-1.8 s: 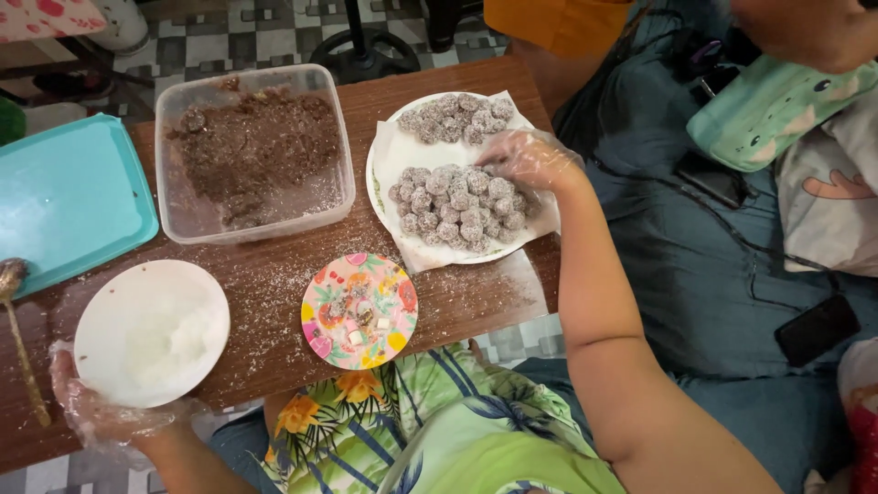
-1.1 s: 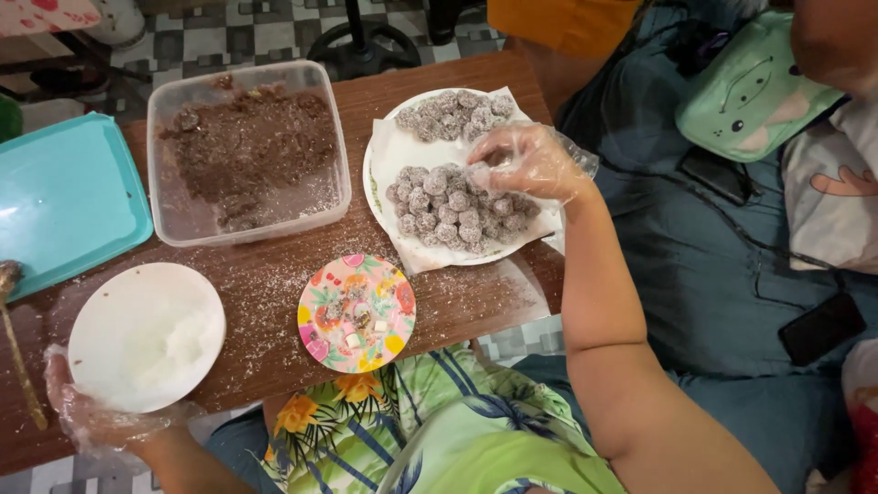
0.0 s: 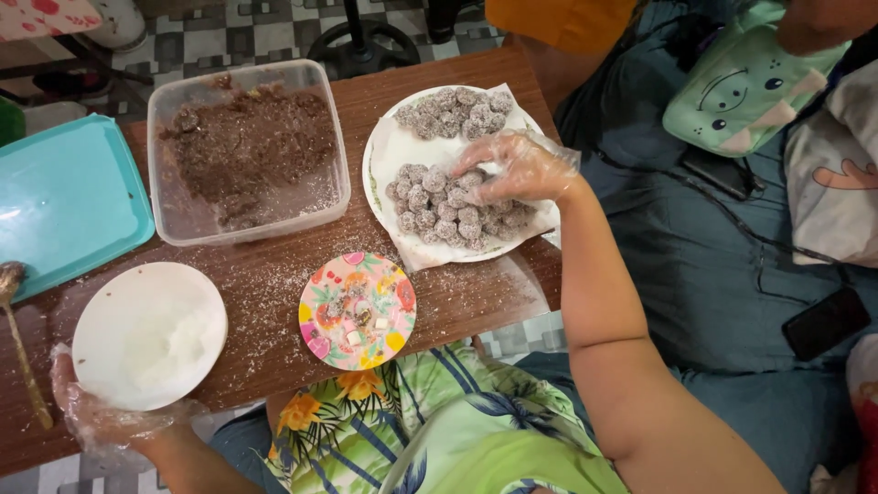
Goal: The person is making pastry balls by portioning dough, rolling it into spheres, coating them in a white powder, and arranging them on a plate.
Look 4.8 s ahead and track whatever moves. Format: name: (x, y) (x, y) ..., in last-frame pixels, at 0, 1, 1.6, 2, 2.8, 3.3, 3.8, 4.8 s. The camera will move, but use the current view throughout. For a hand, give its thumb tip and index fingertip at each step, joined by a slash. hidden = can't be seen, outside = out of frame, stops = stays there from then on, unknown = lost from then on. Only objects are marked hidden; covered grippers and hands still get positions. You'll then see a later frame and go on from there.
left hand: (73, 392)/(61, 359) (148, 413)/(81, 383) (80, 387)/(64, 356) (83, 392)/(63, 362) (84, 381)/(64, 356) (192, 391)/(132, 385) (341, 309)/(328, 294) (316, 304)/(304, 287)
right hand: (472, 196)/(455, 178) (461, 192)/(453, 181) (521, 93)/(530, 114) (423, 100)/(422, 91) (423, 109)/(413, 89) (332, 265)/(323, 235) (336, 294)/(319, 275) (334, 319)/(308, 295)

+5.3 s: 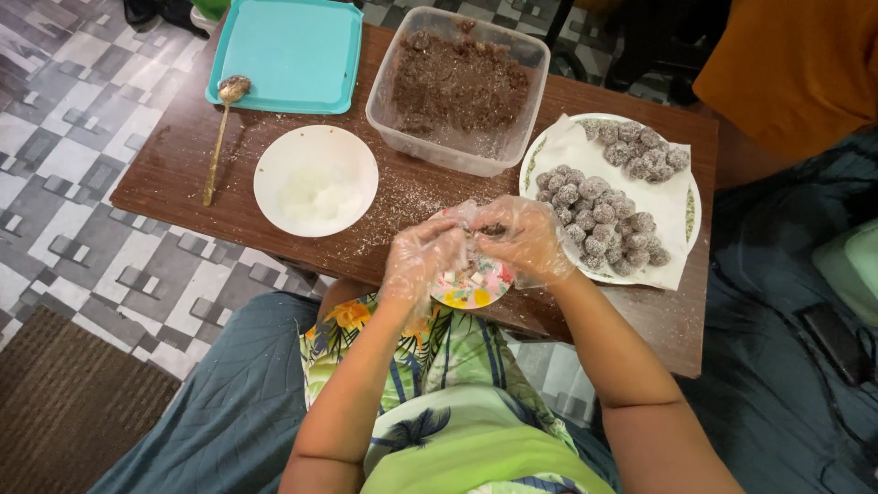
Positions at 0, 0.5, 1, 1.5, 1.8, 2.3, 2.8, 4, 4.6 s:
brown dough ball: (473, 235) (487, 222) (479, 211) (478, 214) (478, 211) (469, 220) (481, 233) (466, 229) (470, 226)
left hand: (461, 231)/(459, 215) (490, 249)/(488, 211) (466, 231)/(466, 221) (481, 230)/(475, 213) (482, 235)/(474, 219) (458, 221)/(451, 208) (455, 253)/(448, 245) (459, 234)/(456, 220) (465, 240)/(457, 219)
right hand: (469, 238)/(466, 226) (491, 214)/(483, 191) (475, 225)/(464, 183) (477, 222)/(476, 181) (490, 212)/(491, 193) (470, 224)/(471, 197) (480, 218)/(488, 188) (462, 249)/(461, 220) (459, 242)/(464, 222)

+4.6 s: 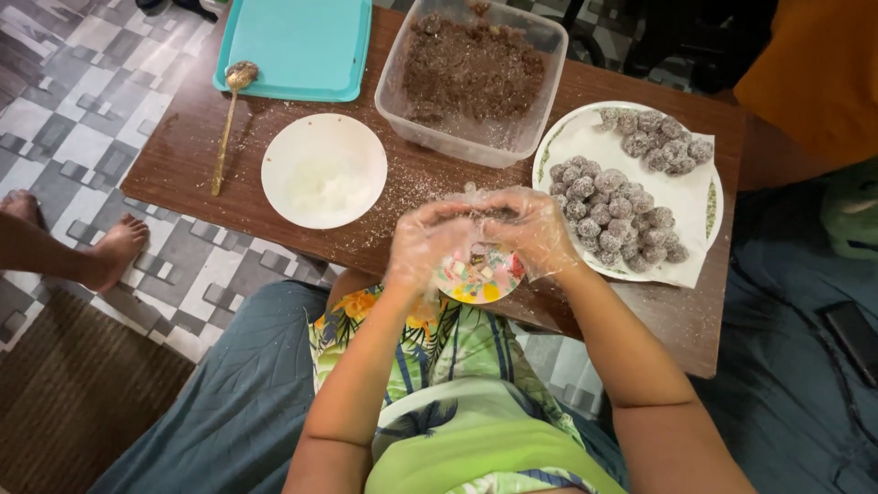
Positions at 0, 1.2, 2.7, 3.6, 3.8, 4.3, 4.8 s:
brown dough ball: (479, 217) (470, 215) (476, 216) (476, 223) (472, 223) (478, 220) (495, 210)
left hand: (473, 231)/(466, 210) (457, 227)/(461, 215) (472, 230)/(464, 216) (477, 230)/(477, 215) (465, 229)/(465, 211) (447, 216)/(450, 203) (441, 225)/(453, 199)
right hand: (468, 234)/(473, 213) (481, 220)/(477, 209) (483, 238)/(479, 212) (482, 233)/(484, 222) (479, 238)/(478, 224) (492, 228)/(488, 213) (482, 232)/(481, 199)

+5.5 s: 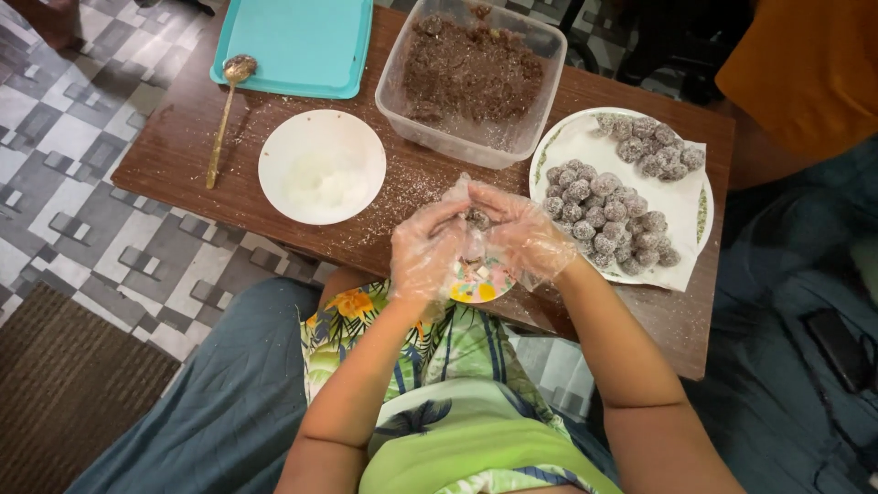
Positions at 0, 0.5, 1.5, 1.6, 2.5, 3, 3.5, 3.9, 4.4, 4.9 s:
left hand: (459, 230)/(466, 208) (493, 230)/(488, 223) (476, 224)/(475, 205) (483, 241)/(474, 204) (476, 237)/(475, 213) (487, 228)/(484, 208) (471, 228)/(471, 213) (455, 209)/(457, 191) (436, 202)/(438, 204) (389, 199)/(431, 172)
right hand: (480, 245)/(463, 189) (499, 220)/(467, 186) (481, 221)/(476, 192) (485, 234)/(472, 195) (480, 211)/(458, 191) (490, 218)/(482, 206) (487, 224)/(484, 202) (482, 220)/(483, 206) (471, 207)/(459, 166) (453, 198)/(466, 150)

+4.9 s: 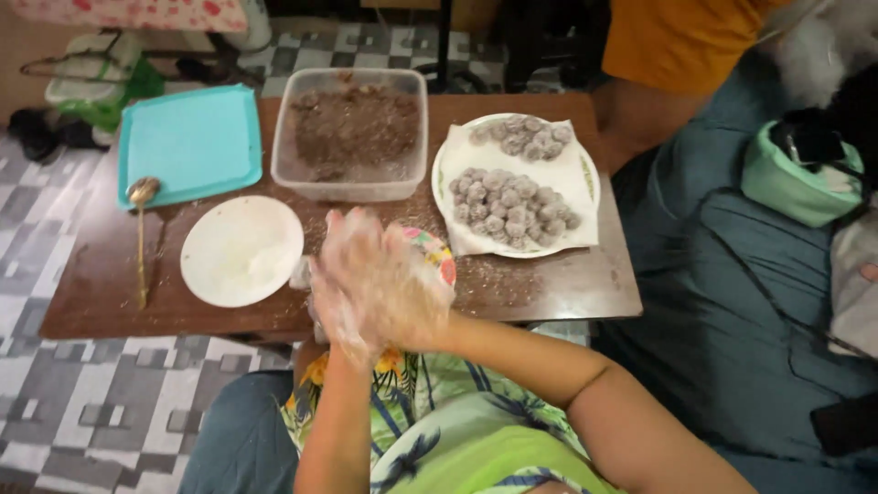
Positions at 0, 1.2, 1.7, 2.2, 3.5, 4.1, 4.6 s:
left hand: (303, 255)/(333, 219) (310, 265)/(331, 240) (266, 245)/(322, 212) (346, 246)/(344, 231) (272, 268)/(310, 227) (319, 248)/(347, 229) (280, 263)/(312, 241)
right hand: (366, 234)/(359, 191) (373, 244)/(381, 220) (332, 250)/(341, 214) (362, 210)/(348, 178) (327, 274)/(299, 250) (322, 207)/(286, 180) (324, 279)/(307, 251)

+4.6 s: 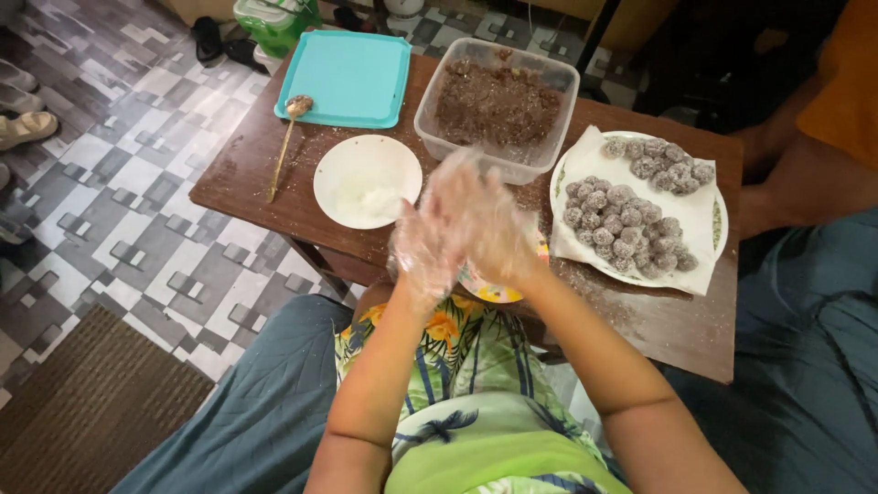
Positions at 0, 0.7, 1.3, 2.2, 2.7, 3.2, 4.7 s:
left hand: (401, 197)/(440, 186) (415, 186)/(474, 178) (401, 192)/(454, 175) (379, 221)/(394, 162) (443, 219)/(415, 171) (447, 228)/(421, 198) (485, 220)/(477, 185)
right hand: (443, 222)/(438, 193) (444, 219)/(432, 186) (469, 178)/(474, 161) (477, 217)/(454, 175) (505, 223)/(462, 213) (521, 279)/(500, 231) (509, 215)/(472, 204)

